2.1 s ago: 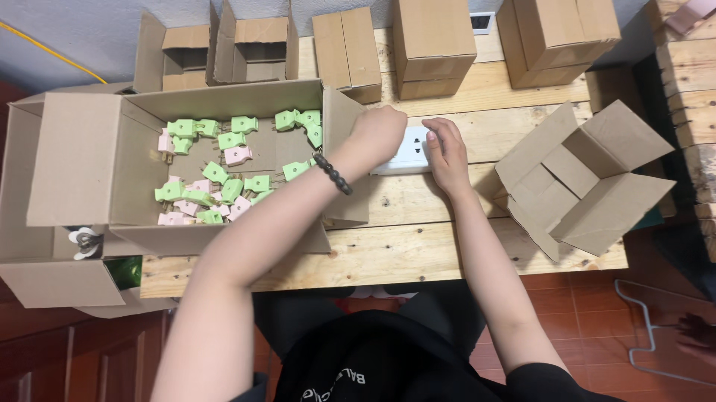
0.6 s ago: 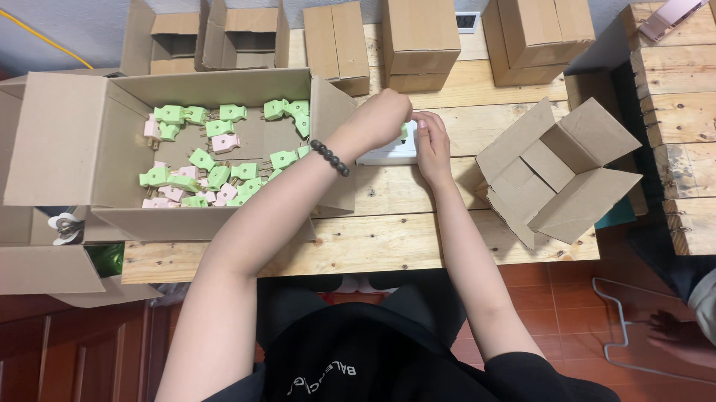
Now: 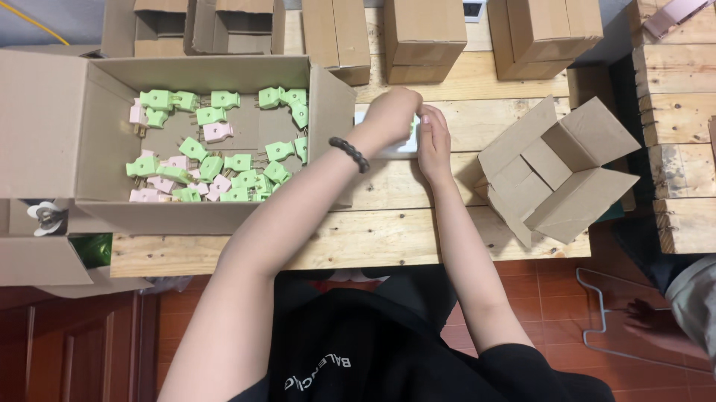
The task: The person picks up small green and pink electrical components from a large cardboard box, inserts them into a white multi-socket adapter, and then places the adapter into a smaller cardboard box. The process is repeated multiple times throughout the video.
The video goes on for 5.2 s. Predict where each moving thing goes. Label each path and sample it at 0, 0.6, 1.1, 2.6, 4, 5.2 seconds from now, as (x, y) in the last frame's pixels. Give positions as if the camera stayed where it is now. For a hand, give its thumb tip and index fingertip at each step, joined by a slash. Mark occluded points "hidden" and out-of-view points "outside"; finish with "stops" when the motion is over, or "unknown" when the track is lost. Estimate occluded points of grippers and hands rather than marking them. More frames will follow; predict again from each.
light green plug: (414, 124) (463, 95) (577, 155) (532, 121) stops
light green plug: (276, 172) (276, 172) (276, 172) (276, 172) (276, 172) (430, 174)
small open cardboard box: (556, 170) (556, 170) (556, 170) (556, 162) (537, 138) (537, 138)
left hand: (406, 128)/(413, 122) (478, 115)/(473, 93) (568, 174)/(552, 155) (528, 171)/(555, 163) (442, 158)/(435, 127) (421, 204)/(417, 151)
right hand: (427, 118)/(410, 112) (420, 115)/(414, 96) (415, 116)/(406, 103) (417, 118)/(410, 105) (415, 124)/(408, 107) (403, 136)/(412, 111)

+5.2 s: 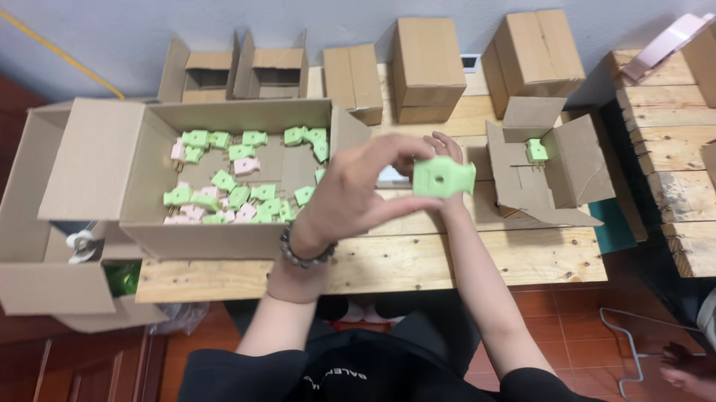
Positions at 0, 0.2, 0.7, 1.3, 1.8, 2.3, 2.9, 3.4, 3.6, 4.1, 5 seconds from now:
light green plug: (442, 178) (445, 182) (417, 167) (426, 164) (422, 167) (414, 158) (408, 159) (408, 152) (409, 151) (415, 157) (410, 148)
left hand: (435, 205)/(429, 156) (436, 202)/(439, 156) (392, 187)/(394, 143) (407, 163)/(415, 132) (420, 183)/(417, 146) (403, 161)/(403, 129) (396, 169)/(394, 128) (398, 161)/(396, 124) (398, 164)/(395, 124) (405, 161)/(409, 129) (400, 168)/(384, 116)
right hand: (412, 166)/(419, 144) (434, 184)/(444, 141) (422, 189)/(430, 155) (420, 195)/(437, 166) (421, 154)/(410, 134) (431, 178)/(435, 135) (427, 172)/(437, 138) (423, 170)/(435, 139) (425, 166)/(434, 134) (413, 163)/(418, 131) (428, 163)/(430, 136)

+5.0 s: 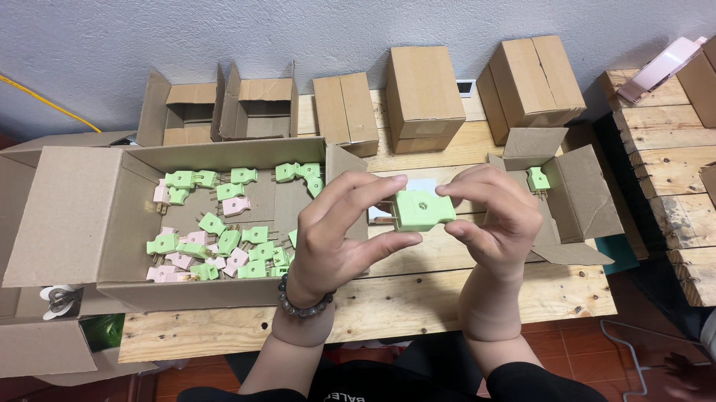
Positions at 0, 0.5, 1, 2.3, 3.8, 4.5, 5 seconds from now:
light green plug: (424, 209) (422, 209) (433, 226) (425, 203) (428, 207) (435, 221) (433, 224)
left hand: (416, 238)/(397, 182) (404, 215)/(412, 190) (416, 252)/(407, 195) (403, 214)/(410, 194) (404, 229)/(402, 192) (410, 238)/(409, 195) (419, 240)/(425, 200)
right hand: (445, 226)/(443, 190) (426, 238)/(447, 212) (448, 256)/(461, 213) (426, 223)/(446, 197) (428, 225)/(446, 186) (430, 243)/(454, 197) (436, 244)/(449, 189)

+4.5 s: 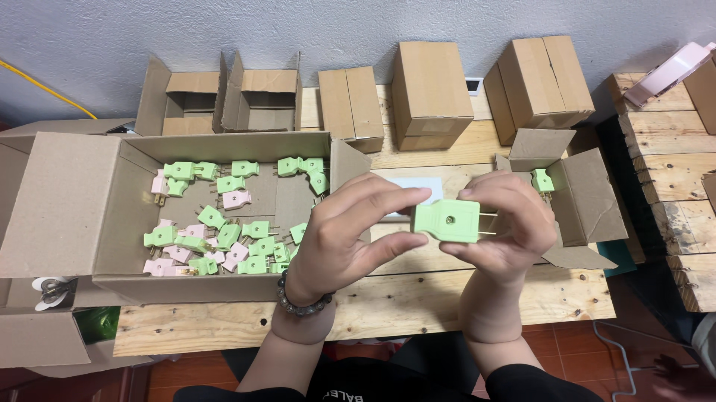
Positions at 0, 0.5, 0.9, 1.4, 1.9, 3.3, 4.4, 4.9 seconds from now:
left hand: (423, 237)/(423, 193) (431, 240)/(440, 199) (439, 239)/(440, 196) (432, 230)/(440, 208) (432, 248)/(423, 205) (441, 255)/(425, 204) (429, 234)/(435, 209) (428, 229)/(446, 205)
right hand: (440, 242)/(466, 196) (447, 244)/(460, 187) (441, 231)/(436, 181) (443, 218)/(454, 165) (465, 228)/(460, 206) (479, 233)/(461, 223) (456, 233)/(476, 208) (446, 240)/(465, 219)

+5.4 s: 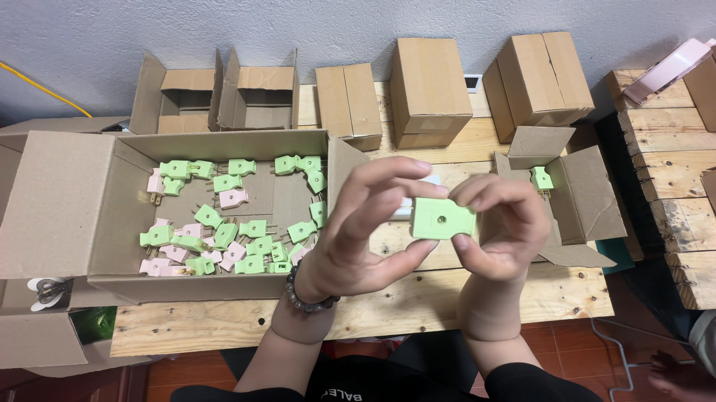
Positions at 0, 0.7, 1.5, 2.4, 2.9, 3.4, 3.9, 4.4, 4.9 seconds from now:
light green plug: (443, 220) (457, 206) hidden (401, 177) (406, 173) (410, 168) (455, 256) (570, 165) (524, 169)
left hand: (434, 236)/(398, 200) (445, 204)/(441, 167) (424, 178)/(423, 175) (392, 172)/(402, 175) (391, 170)/(399, 172) (414, 178)/(401, 155) (446, 256)/(439, 231) (425, 299)/(426, 285) (420, 298)/(424, 296)
right hand: (455, 233)/(475, 206) (439, 191)/(438, 182) (446, 176)/(429, 167) (435, 179)/(429, 162) (434, 179)/(428, 163) (430, 179)/(424, 164) (438, 257)/(444, 228) (538, 168)/(554, 158) (512, 175)/(531, 171)

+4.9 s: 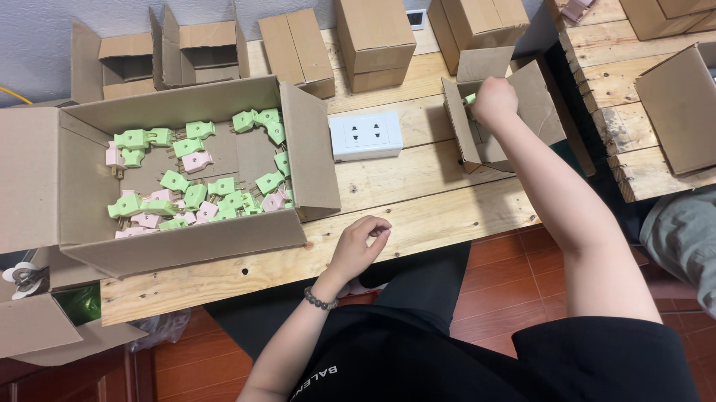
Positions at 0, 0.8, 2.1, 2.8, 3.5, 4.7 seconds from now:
light green plug: (270, 181) (270, 181) (270, 181) (272, 168) (318, 104) (345, 100)
right hand: (465, 111)/(481, 104) (463, 85)/(486, 98) (379, 161)/(399, 164) (354, 177)/(366, 179) (340, 136)/(354, 99) (369, 126)/(375, 87)

